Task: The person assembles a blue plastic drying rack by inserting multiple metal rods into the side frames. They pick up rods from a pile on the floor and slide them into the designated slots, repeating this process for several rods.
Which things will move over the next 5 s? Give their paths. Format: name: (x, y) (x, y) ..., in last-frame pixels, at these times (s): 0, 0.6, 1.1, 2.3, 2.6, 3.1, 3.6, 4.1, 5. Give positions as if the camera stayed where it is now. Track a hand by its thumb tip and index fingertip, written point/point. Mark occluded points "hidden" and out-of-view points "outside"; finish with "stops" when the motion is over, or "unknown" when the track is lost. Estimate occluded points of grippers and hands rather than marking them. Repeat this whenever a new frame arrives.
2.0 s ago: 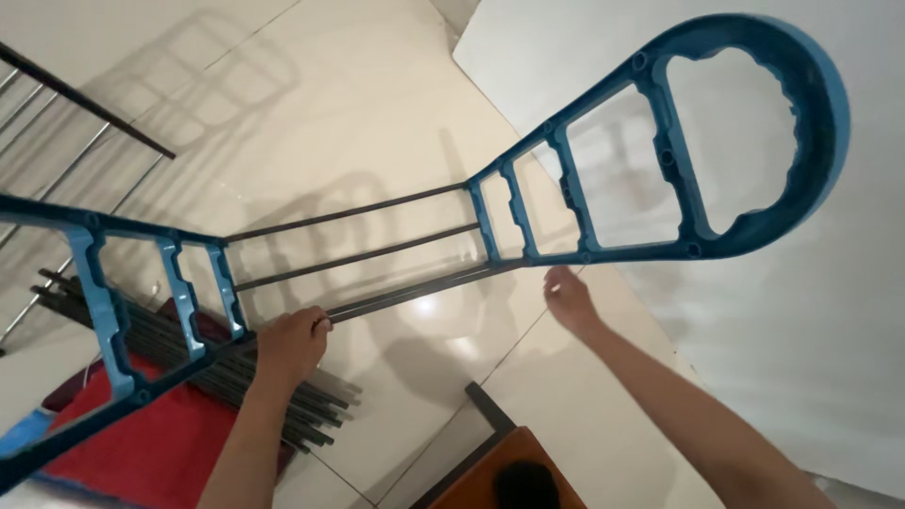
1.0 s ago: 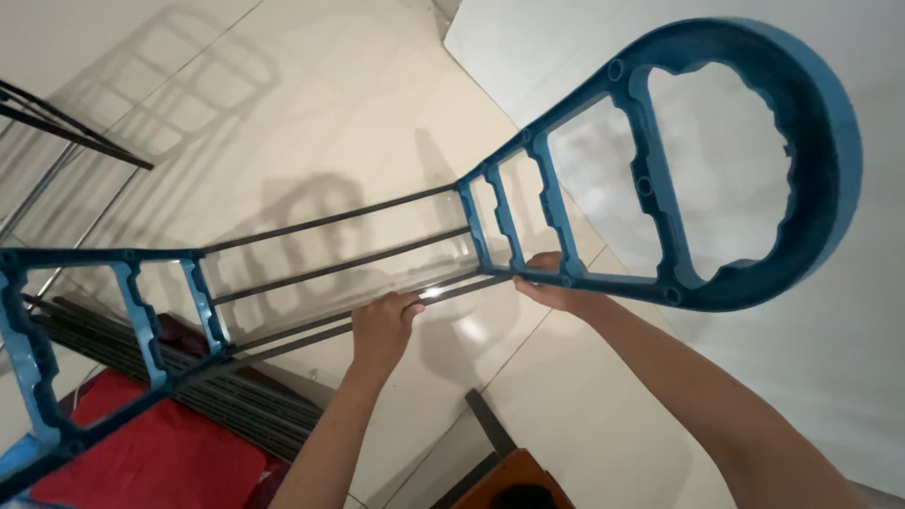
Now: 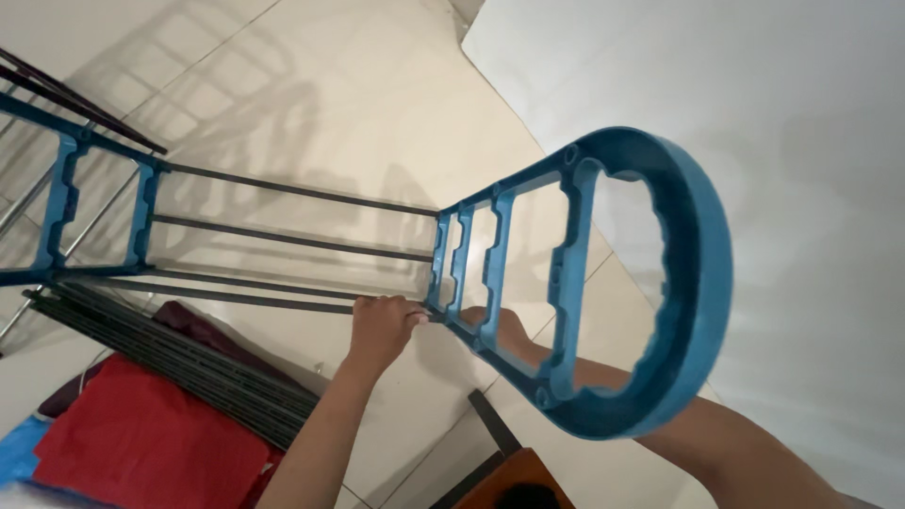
blue plastic rack with metal rods: (294, 239) (290, 245) (288, 244) (305, 235) (305, 235) (305, 235) (305, 235) (305, 235) (353, 256)
dark metal rod: (269, 300) (267, 314) (265, 302) (294, 288) stops
dark metal rod: hidden hidden hidden hidden hidden (192, 359) (361, 383) (412, 386) (605, 353)
left hand: (425, 318)/(421, 319) (423, 322)/(423, 327) (422, 319)/(421, 307) (299, 418)/(305, 387) (295, 408)/(297, 392) (291, 399)/(297, 380) (214, 421)/(205, 410) (278, 411)/(267, 403) (219, 378)/(184, 337)
right hand: (457, 326)/(459, 327) (458, 329)/(459, 329) (456, 321)/(457, 317) (378, 397)/(375, 388) (364, 414)/(356, 389) (343, 408)/(344, 390) (479, 367)/(471, 358) (425, 392)/(432, 380) (504, 330)/(502, 318)

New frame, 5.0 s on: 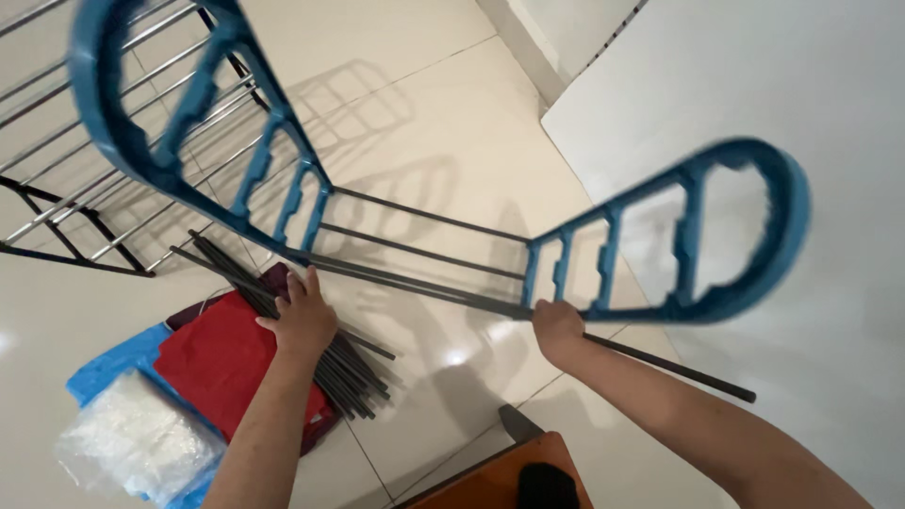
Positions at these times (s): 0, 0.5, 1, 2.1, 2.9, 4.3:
blue plastic rack with metal rods: (424, 253) (427, 254) (437, 247) (447, 193) (401, 196) (373, 195)
dark metal rod: (633, 353) (597, 334) (595, 340) (600, 312) (540, 329) (524, 243)
left hand: (327, 306)/(309, 269) (374, 313)/(365, 270) (390, 305)/(382, 263) (338, 287)/(336, 259) (409, 323)/(410, 296) (282, 286)/(274, 270)
right hand: (548, 324)/(547, 315) (552, 326)/(552, 322) (563, 338)/(559, 328) (549, 327)/(547, 307) (499, 348)/(503, 346) (509, 230)/(506, 216)

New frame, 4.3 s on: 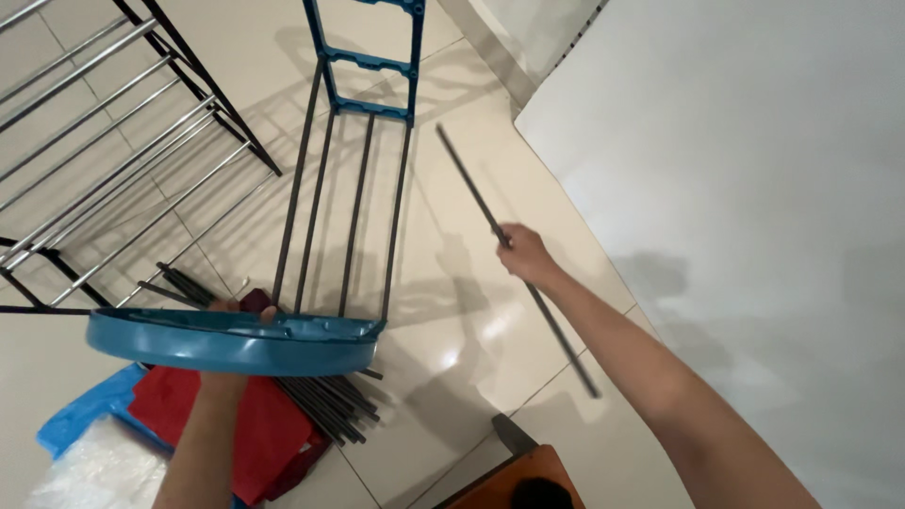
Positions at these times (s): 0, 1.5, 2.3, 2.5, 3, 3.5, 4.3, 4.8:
blue plastic rack with metal rods: (358, 215) (390, 270) (405, 235) (405, 227) (417, 237) (425, 274) (431, 264) (428, 267)
dark metal rod: (516, 259) (505, 222) (540, 261) (527, 260) (482, 259) (470, 255) (461, 262) (455, 259)
left hand: (271, 317)/(262, 300) (455, 438)/(447, 448) (317, 318)/(287, 302) (298, 311)/(277, 289) (269, 302)/(247, 274) (302, 298)/(287, 299) (318, 275)/(298, 235) (321, 270)/(303, 231)
right hand: (501, 246)/(496, 232) (491, 204)/(494, 205) (526, 232)/(529, 234) (510, 255)/(510, 255) (456, 265)/(460, 261) (449, 258)/(452, 255) (455, 267)/(454, 260) (451, 265)/(452, 259)

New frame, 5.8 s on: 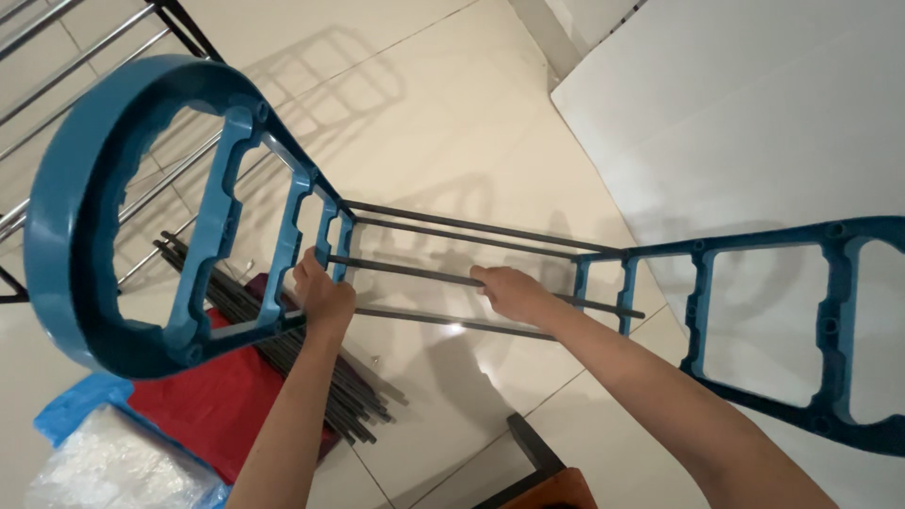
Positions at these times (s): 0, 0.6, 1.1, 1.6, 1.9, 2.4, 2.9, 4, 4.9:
dark metal rod: (486, 284) (486, 284) (477, 295) (476, 294) (478, 290) (476, 283) (465, 279) (459, 276) (451, 272)
left hand: (339, 288)/(316, 250) (336, 290)/(310, 253) (353, 287)/(335, 240) (378, 276)/(359, 269) (369, 275)/(355, 271) (364, 272)/(350, 267) (397, 292)/(393, 262) (404, 284)/(418, 267) (399, 285)/(411, 267)
right hand: (485, 291)/(477, 280) (483, 291)/(480, 283) (472, 302)/(469, 292) (470, 300)/(466, 289) (466, 295)/(462, 286) (466, 294)/(459, 280) (565, 306)/(557, 287) (564, 298)/(570, 283) (588, 285)/(610, 272)

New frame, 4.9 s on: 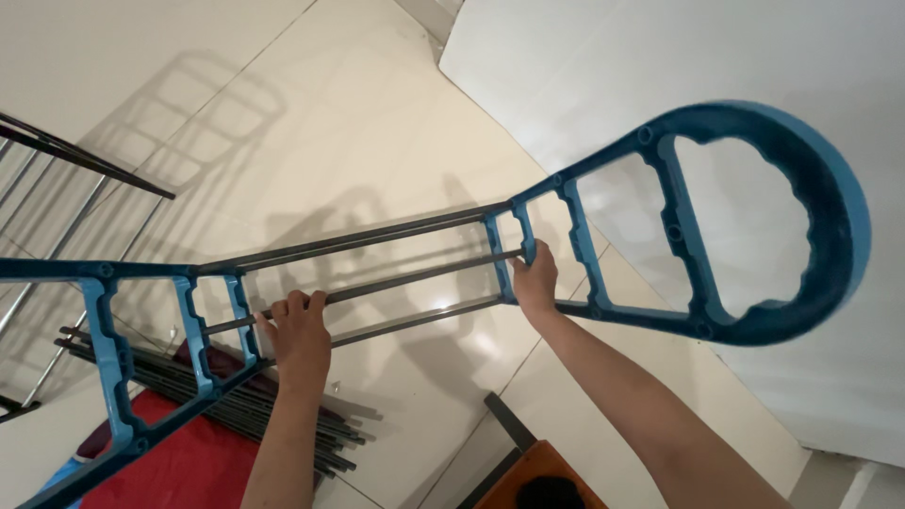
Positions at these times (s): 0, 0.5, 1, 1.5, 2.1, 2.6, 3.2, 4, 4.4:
blue plastic rack with metal rods: (375, 284) (376, 287) (380, 289) (382, 287) (383, 291) (383, 289) (383, 291) (384, 291) (370, 303)
dark metal rod: (365, 290) (368, 292) (374, 294) (377, 297) (378, 295) (379, 295) (381, 300) (379, 301) (360, 314)
left hand: (311, 320)/(319, 298) (317, 316)/(323, 299) (320, 323)/(332, 302) (328, 327)/(341, 305) (342, 316)/(339, 305) (356, 312)/(350, 304) (358, 313)/(358, 308) (412, 301)/(410, 285) (441, 293)/(457, 276)
right hand: (513, 259)/(534, 239) (516, 258)/(535, 239) (530, 258)/(534, 241) (530, 251)/(537, 234) (478, 278)/(484, 245) (518, 259)/(531, 221) (537, 254)/(543, 235) (528, 340)/(511, 303) (527, 274)/(533, 250)

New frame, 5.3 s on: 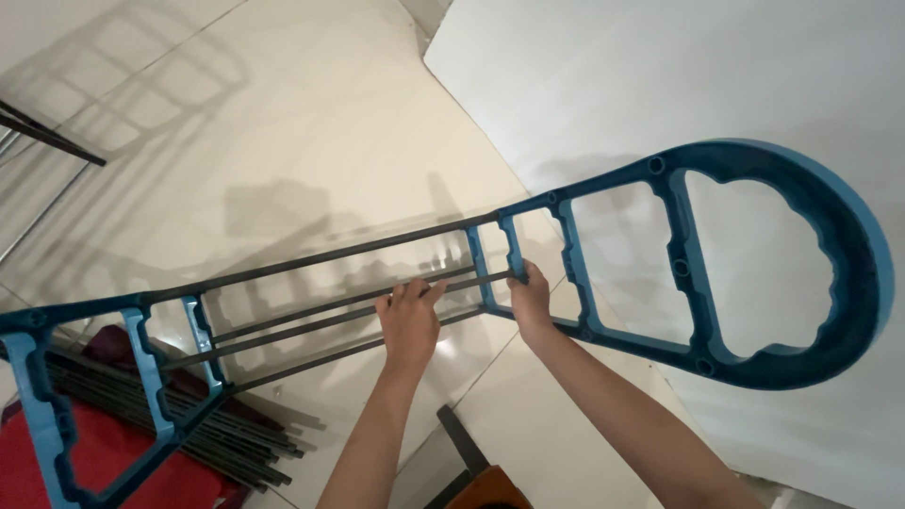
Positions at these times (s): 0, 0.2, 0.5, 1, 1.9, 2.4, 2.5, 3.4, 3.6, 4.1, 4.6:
blue plastic rack with metal rods: (346, 303) (346, 302) (347, 302) (350, 300) (358, 309) (369, 302) (365, 303) (370, 303) (373, 301) (373, 282) (375, 291)
dark metal rod: (339, 318) (339, 318) (340, 317) (340, 315) (351, 315) (366, 304) (362, 306) (368, 307) (372, 303) (370, 285) (376, 290)
left hand: (423, 308)/(445, 283) (423, 310)/(444, 284) (422, 311)/(443, 283) (422, 302)/(441, 279) (432, 300)/(447, 279) (284, 348)/(269, 328) (254, 345)/(215, 328) (255, 332)/(171, 344) (262, 331)/(177, 338) (244, 293)/(158, 292) (242, 249)/(168, 272)
right hand: (510, 279)/(516, 260) (509, 277)/(513, 261) (502, 271)/(514, 259) (501, 275)/(516, 258) (497, 292)/(523, 255) (403, 305)/(397, 288) (397, 306)/(394, 293) (511, 263)/(528, 252) (497, 266)/(528, 258) (502, 234)/(540, 214) (507, 207)/(524, 206)

